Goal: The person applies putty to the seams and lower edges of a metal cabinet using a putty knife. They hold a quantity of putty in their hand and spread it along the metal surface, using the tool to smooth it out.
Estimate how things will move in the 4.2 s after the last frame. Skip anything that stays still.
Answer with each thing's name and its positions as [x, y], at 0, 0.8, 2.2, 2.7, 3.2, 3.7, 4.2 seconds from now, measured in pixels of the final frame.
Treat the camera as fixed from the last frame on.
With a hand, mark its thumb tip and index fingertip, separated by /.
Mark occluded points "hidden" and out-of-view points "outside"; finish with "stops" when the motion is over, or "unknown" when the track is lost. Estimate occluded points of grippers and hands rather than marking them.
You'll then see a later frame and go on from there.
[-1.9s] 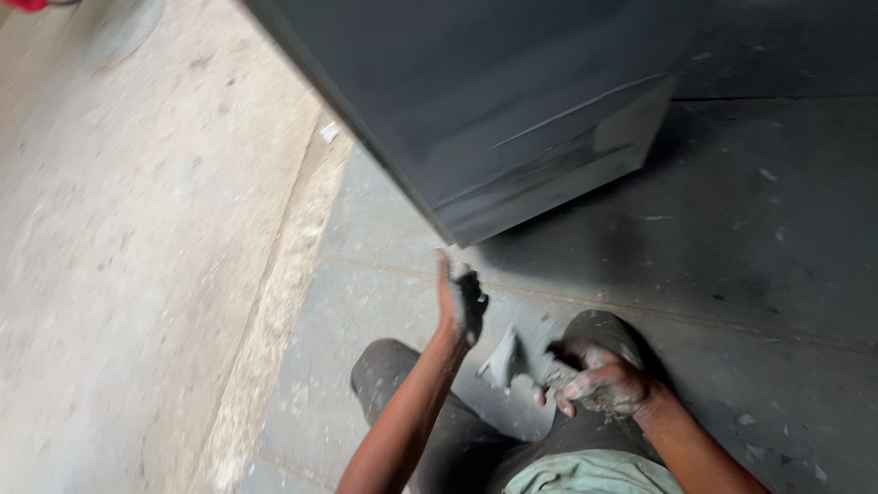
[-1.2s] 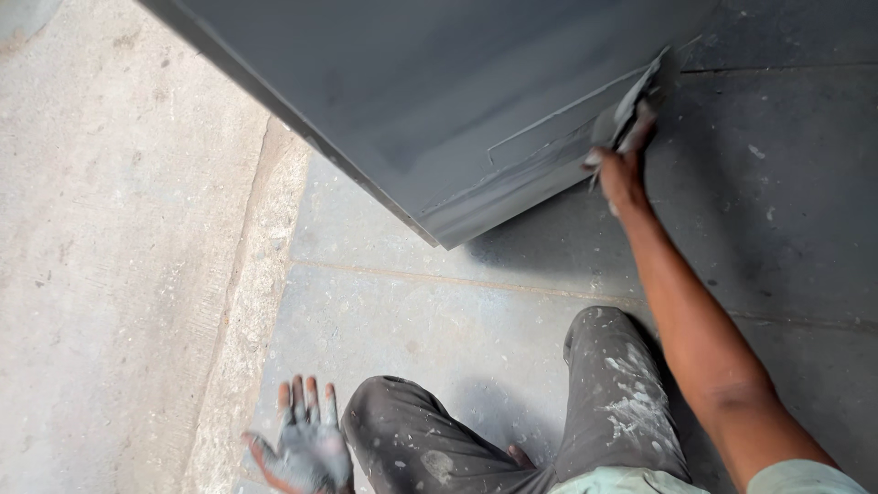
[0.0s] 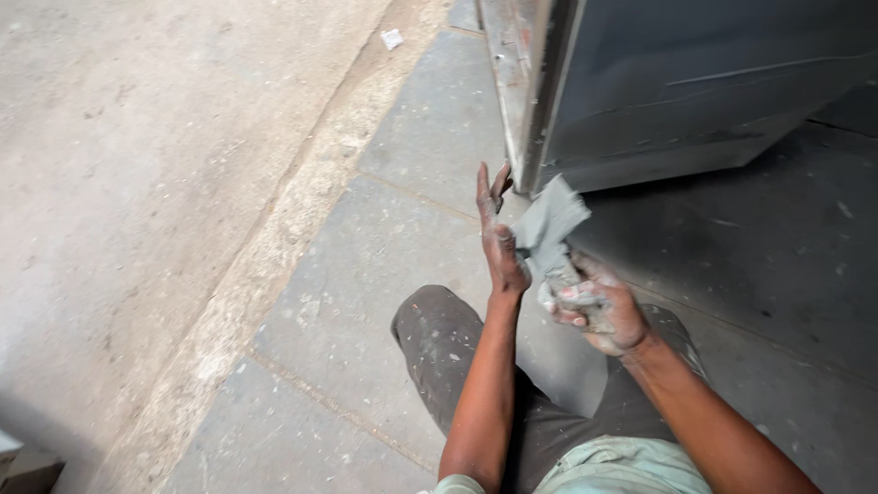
putty knife: [554, 247] [537, 95] [647, 313] [577, 307] [586, 337] [745, 201] [674, 177]
left hand: [503, 231]/[480, 171] [415, 238]/[447, 212] [600, 241]/[562, 185] [486, 244]/[519, 190] [566, 236]/[590, 267] [486, 221]/[493, 235] [441, 213]/[462, 215]
right hand: [565, 291]/[541, 263] [592, 139]/[553, 114] [683, 361]/[631, 317] [591, 352]/[580, 301] [609, 360]/[580, 336] [733, 221]/[750, 190] [635, 200]/[689, 171]

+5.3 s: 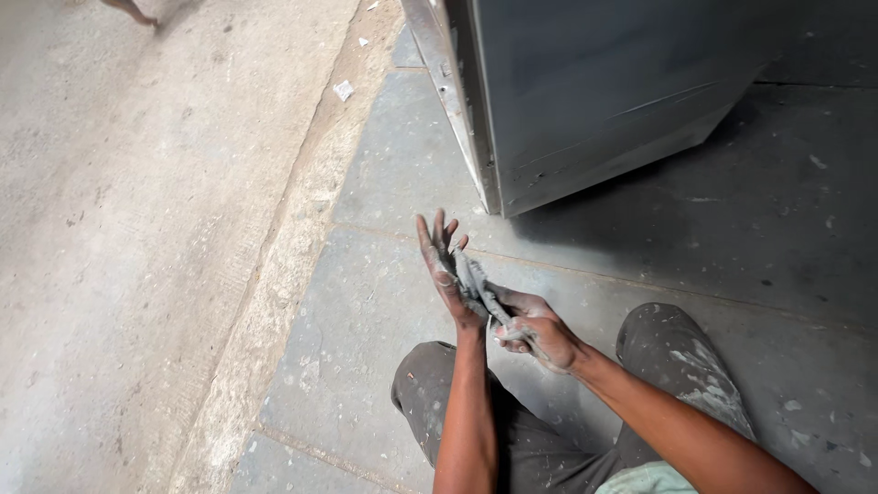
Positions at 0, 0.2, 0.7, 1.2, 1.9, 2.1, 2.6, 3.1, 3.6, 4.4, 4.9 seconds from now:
putty knife: [483, 291] [496, 304] [485, 166] [637, 109] [619, 290] [579, 356] [556, 300] [557, 305] [597, 344] [638, 183] [560, 211]
left hand: [440, 273]/[419, 219] [402, 279]/[414, 235] [367, 271]/[403, 234] [357, 272]/[389, 242] [549, 275]/[533, 264] [547, 281]/[570, 304] [508, 289]/[477, 228] [468, 257]/[489, 228] [469, 272]/[497, 269] [393, 273]/[426, 256] [362, 325]/[407, 281]
right hand: [506, 327]/[478, 289] [512, 337]/[490, 292] [527, 197]/[501, 181] [652, 160]/[628, 131] [649, 314]/[615, 291] [620, 370]/[588, 347] [585, 348]/[550, 315] [576, 352]/[555, 315] [626, 363]/[597, 350] [613, 212]/[644, 182] [527, 242]/[557, 216]

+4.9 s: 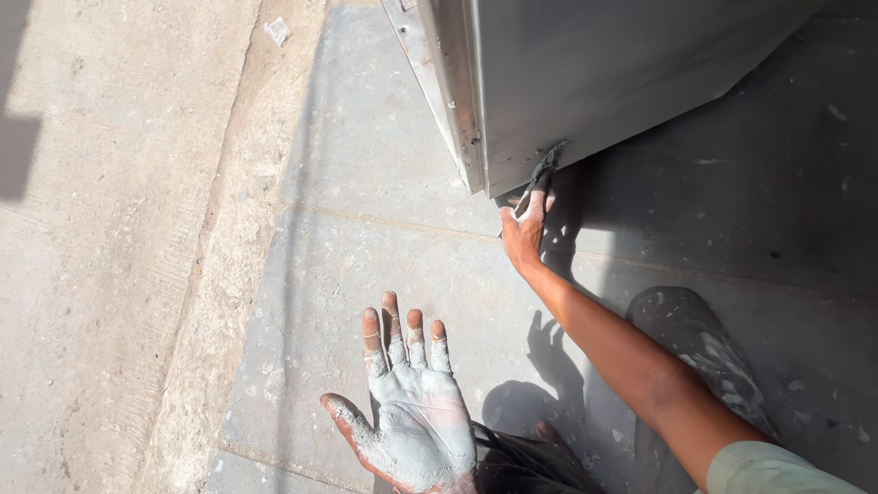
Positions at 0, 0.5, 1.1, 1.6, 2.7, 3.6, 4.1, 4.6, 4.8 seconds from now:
putty knife: [540, 174] [392, 241] [489, 175] [605, 142] [639, 211] [518, 179] [523, 258] [566, 278] [680, 151]
left hand: [320, 389]/[371, 310] [307, 382]/[355, 301] [343, 307]/[390, 247] [326, 304]/[366, 264] [483, 259]/[448, 206] [363, 314]/[370, 250] [454, 252]/[432, 187] [402, 283]/[462, 201] [336, 318]/[397, 225]
right hand: [506, 212]/[537, 179] [416, 265]/[410, 221] [533, 200]/[503, 189] [637, 162]/[612, 149] [651, 240]/[632, 207] [489, 211]/[524, 185] [555, 313]/[512, 263] [588, 319]/[574, 263] [669, 187]/[670, 159]

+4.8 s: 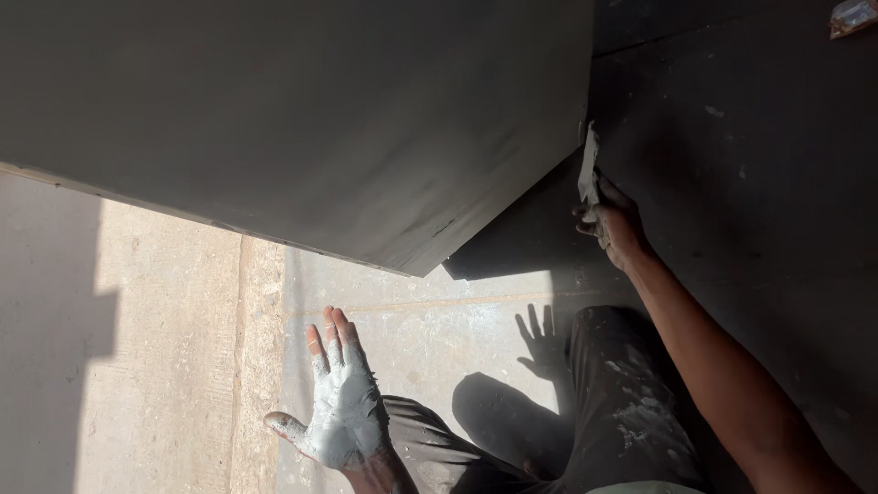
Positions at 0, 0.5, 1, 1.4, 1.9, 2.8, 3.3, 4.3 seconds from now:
putty knife: [590, 178] [542, 149] [346, 295] [402, 432] [453, 459] [487, 293] [483, 186] [429, 407]
left hand: [268, 424]/[314, 332] outside/[288, 449] outside [325, 424]/[387, 376] outside/[321, 373] outside/[208, 422] outside [305, 465]/[299, 359]
right hand: [588, 215]/[588, 186] [544, 195]/[545, 147] [371, 326]/[363, 293] [447, 467]/[415, 445] outside/[452, 459] [515, 341]/[499, 287] [477, 241]/[480, 198] [473, 480]/[436, 413]

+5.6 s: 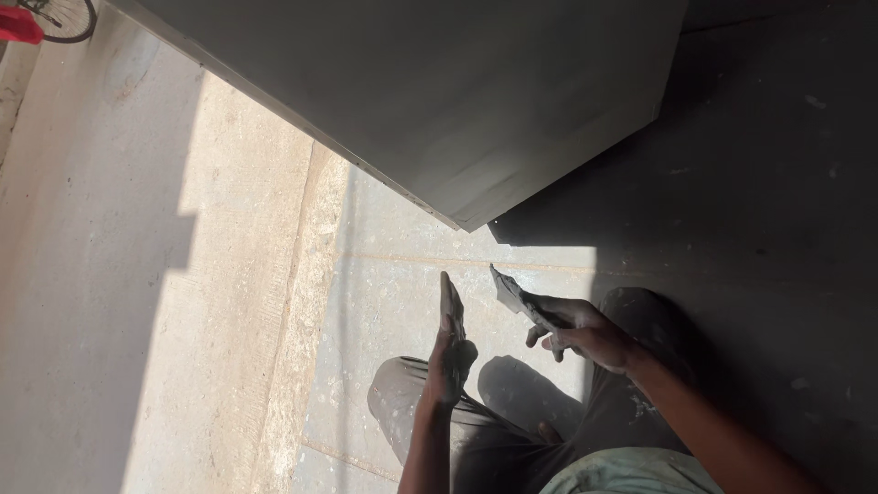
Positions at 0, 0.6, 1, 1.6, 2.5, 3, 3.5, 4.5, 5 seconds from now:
putty knife: [520, 299] [538, 304] [527, 312] [669, 126] [407, 269] [493, 343] [472, 303] [659, 150] [490, 226]
left hand: [431, 319]/[444, 284] [467, 320]/[449, 234] [352, 293]/[399, 230] [310, 300]/[346, 256] [326, 318]/[336, 300] [412, 266]/[445, 247] [397, 294]/[403, 227] [337, 289]/[382, 255] [317, 324]/[356, 277]
right hand: [551, 340]/[527, 297] [561, 362]/[527, 317] [543, 340]/[541, 298] [648, 165]/[663, 133] [432, 290]/[425, 270] [523, 364]/[498, 347] [484, 348]/[471, 322] [646, 182]/[659, 149] [481, 260]/[486, 236]

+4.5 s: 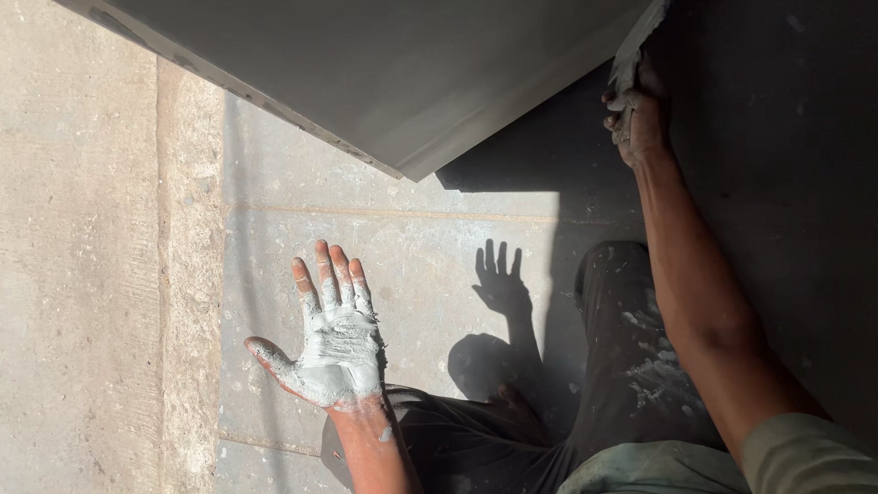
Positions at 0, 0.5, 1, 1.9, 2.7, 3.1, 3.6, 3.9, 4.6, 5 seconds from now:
putty knife: [631, 58] [430, 175] [427, 315] [442, 322] [646, 37] [449, 161] [413, 288] [486, 356] [445, 145] [536, 93]
left hand: [240, 339]/[296, 258] [220, 390]/[263, 296] [358, 300]/[403, 280] [256, 352]/[303, 252] [246, 348]/[299, 263] [229, 385]/[269, 293] [310, 317]/[329, 248] [312, 287]/[342, 228] [256, 304]/[296, 241] [249, 305]/[289, 252]
right hand: [616, 102]/[628, 55] [424, 221]/[426, 186] [459, 343]/[433, 329] [470, 361]/[450, 320] [630, 80]/[625, 61] [451, 211]/[458, 175] [455, 314]/[429, 300] [535, 377]/[481, 348] [487, 163]/[471, 152] [572, 117]/[546, 100]

